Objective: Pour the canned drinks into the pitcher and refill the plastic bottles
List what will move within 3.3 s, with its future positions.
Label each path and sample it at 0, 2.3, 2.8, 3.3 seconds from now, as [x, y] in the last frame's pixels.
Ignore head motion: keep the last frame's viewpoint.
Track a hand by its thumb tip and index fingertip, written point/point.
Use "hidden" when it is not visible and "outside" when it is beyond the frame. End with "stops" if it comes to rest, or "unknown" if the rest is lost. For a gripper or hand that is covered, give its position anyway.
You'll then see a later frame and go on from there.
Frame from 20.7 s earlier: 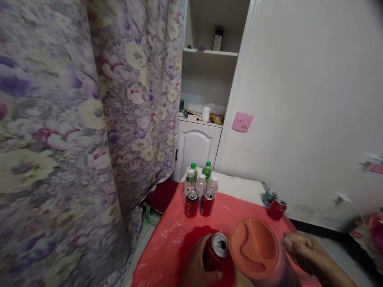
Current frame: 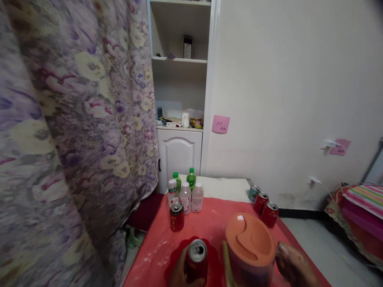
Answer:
clear pitcher with orange lid: [250, 249] [237, 267] stops
red soda can: [197, 261] hidden [202, 268] [200, 269]
right hand: [281, 246]/[284, 264] [253, 242]/[272, 258] [254, 240]/[273, 256] [252, 238]/[273, 254]

